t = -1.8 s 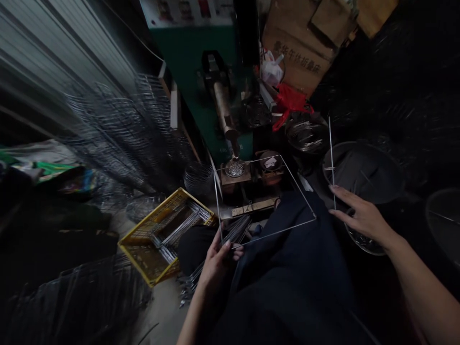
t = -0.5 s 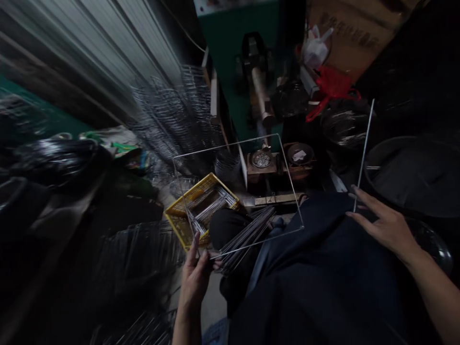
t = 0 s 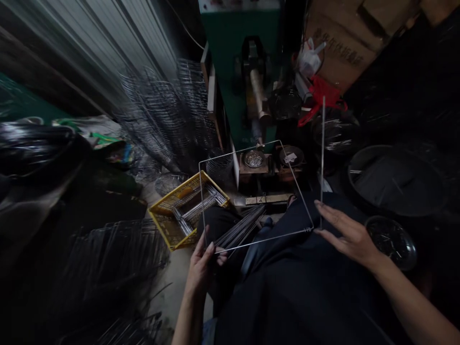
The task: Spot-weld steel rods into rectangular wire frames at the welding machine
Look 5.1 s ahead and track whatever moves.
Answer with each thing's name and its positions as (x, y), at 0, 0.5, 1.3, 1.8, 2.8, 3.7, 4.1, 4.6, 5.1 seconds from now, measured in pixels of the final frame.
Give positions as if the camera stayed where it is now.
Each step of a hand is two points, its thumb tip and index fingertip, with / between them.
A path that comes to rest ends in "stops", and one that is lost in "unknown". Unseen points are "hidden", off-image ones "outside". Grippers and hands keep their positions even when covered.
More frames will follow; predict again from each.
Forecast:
rectangular wire frame: (255, 196) (258, 199) (283, 193) (291, 192) (277, 199) (280, 192) (279, 192) (260, 135) (255, 128)
straight steel rod: (322, 161) (283, 179) (272, 189) (254, 196) (272, 198) (276, 192) (275, 192) (256, 134) (250, 124)
left hand: (215, 245)/(206, 229) (228, 240)/(219, 224) (250, 225)/(243, 215) (255, 224)/(249, 212) (237, 241)/(230, 227) (240, 235)/(230, 221) (240, 234)/(232, 220) (231, 163)/(221, 158) (230, 152)/(221, 149)
right hand: (322, 230)/(321, 209) (313, 233)/(299, 218) (292, 228)/(279, 213) (272, 232)/(260, 218) (287, 241)/(275, 223) (292, 233)/(278, 217) (290, 231)/(278, 214) (271, 161)/(270, 151) (270, 146)/(268, 138)

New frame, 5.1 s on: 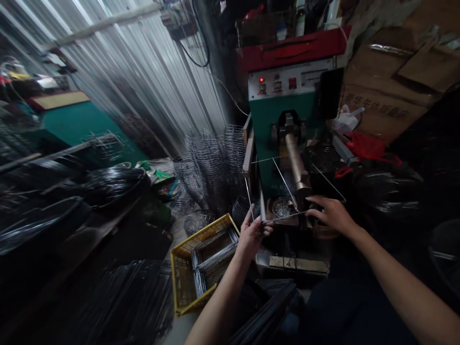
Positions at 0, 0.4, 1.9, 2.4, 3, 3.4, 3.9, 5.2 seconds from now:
rectangular wire frame: (291, 189) (291, 187) (355, 270) (328, 259) (303, 249) (291, 236) (290, 229) (291, 225)
straight steel rod: (285, 185) (285, 183) (402, 316) (347, 283) (303, 255) (286, 248) hidden (286, 233)
small metal piece: hidden hidden hidden outside (392, 266) (298, 233) (297, 228) (299, 215)
left hand: (262, 217)/(252, 207) (261, 214)/(253, 205) (326, 275)/(309, 272) unknown
right hand: (308, 211)/(305, 200) (306, 210)/(304, 201) outside outside (394, 277)/(389, 280) (297, 235)/(298, 241) (295, 229)/(297, 232) (299, 218)/(301, 220)

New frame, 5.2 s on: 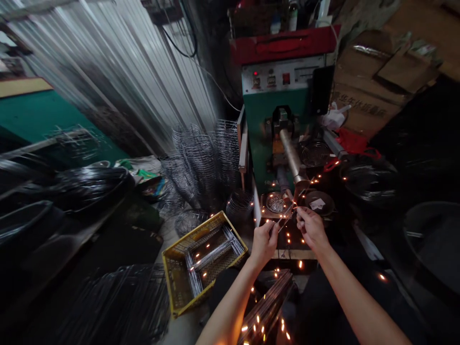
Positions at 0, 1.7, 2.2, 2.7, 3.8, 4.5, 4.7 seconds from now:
rectangular wire frame: (289, 216) (162, 278) hidden hidden hidden hidden hidden
rectangular wire frame: hidden hidden hidden (252, 299) (339, 314) (306, 303) (318, 297)
left hand: (278, 225)/(281, 233) (167, 270)/(167, 266) (215, 316)/(212, 321) (234, 310)/(228, 319) (270, 323)/(265, 306) outside/(231, 327) outside/(245, 319)
right hand: (297, 209)/(298, 211) (303, 298)/(306, 297) (307, 283)/(309, 282) (425, 268)/(424, 265) (456, 270)/(454, 262) outside outside

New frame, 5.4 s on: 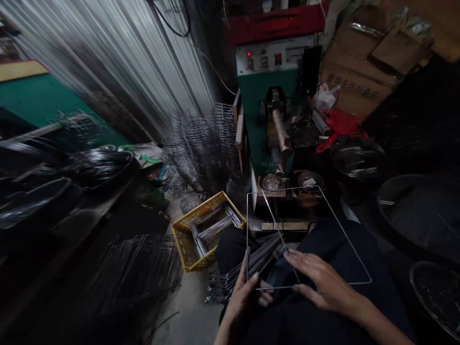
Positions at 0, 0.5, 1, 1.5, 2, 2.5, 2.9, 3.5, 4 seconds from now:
rectangular wire frame: (300, 238) (304, 236) (301, 232) (303, 225) (305, 223) (304, 222) (291, 188) (279, 154) (281, 152)
straight steel rod: (281, 237) (287, 231) (294, 228) (296, 222) (297, 220) (296, 220) (287, 186) (274, 153) (274, 151)
left hand: (257, 273)/(246, 255) (260, 271)/(249, 253) (256, 271)/(244, 252) (260, 264)/(246, 246) (261, 262)/(248, 243) (260, 261)/(247, 243) (261, 220)/(249, 207) (254, 177)/(245, 171) (254, 175)/(247, 169)
right hand: (301, 287)/(288, 256) (300, 277)/(290, 249) (310, 282)/(297, 251) (314, 273)/(298, 247) (316, 271)/(299, 245) (315, 270)/(299, 243) (299, 223)/(292, 204) (289, 174)/(289, 162) (292, 168)/(292, 159)

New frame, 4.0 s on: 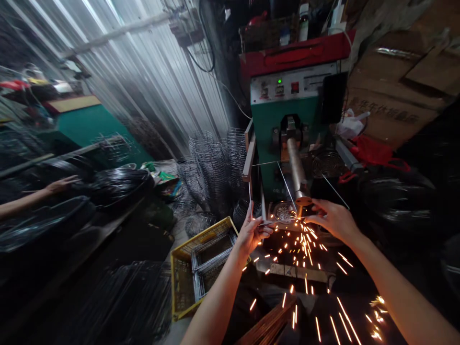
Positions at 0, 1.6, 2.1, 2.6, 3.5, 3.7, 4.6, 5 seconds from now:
rectangular wire frame: (296, 191) (356, 292) (336, 271) (322, 265) (324, 265) (317, 258) (297, 238) (295, 232)
straight steel rod: (288, 188) (396, 328) (361, 291) (352, 289) (335, 286) (318, 274) (287, 253) (285, 248)
small metal piece: hidden hidden outside outside outside outside (300, 240) (300, 233)
left hand: (261, 218)/(255, 206) (324, 288)/(307, 284) (304, 270)/(296, 274) (291, 271)/(287, 278) (292, 269)/(288, 277) (292, 266)/(288, 275) (272, 256)/(269, 268) (271, 250)/(271, 262)
right hand: (311, 213)/(311, 199) outside outside outside outside outside (302, 240)/(307, 249) (300, 233)/(303, 239)

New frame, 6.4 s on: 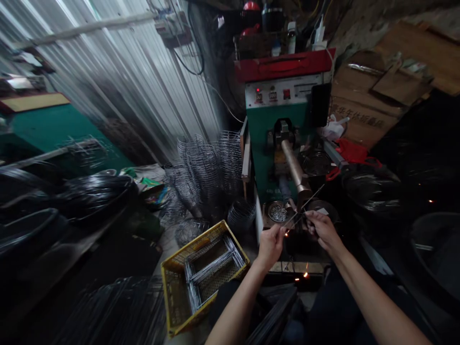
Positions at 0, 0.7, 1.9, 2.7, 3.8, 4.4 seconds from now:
rectangular wire frame: hidden hidden hidden (254, 291) (313, 255) outside
left hand: (283, 229)/(283, 239) (284, 232)/(286, 237) (190, 318)/(191, 320) (244, 298)/(239, 299) (261, 315)/(258, 294) outside
right hand: (305, 213)/(307, 219) (321, 280)/(322, 284) (322, 321)/(319, 310) (419, 271)/(415, 267) unknown

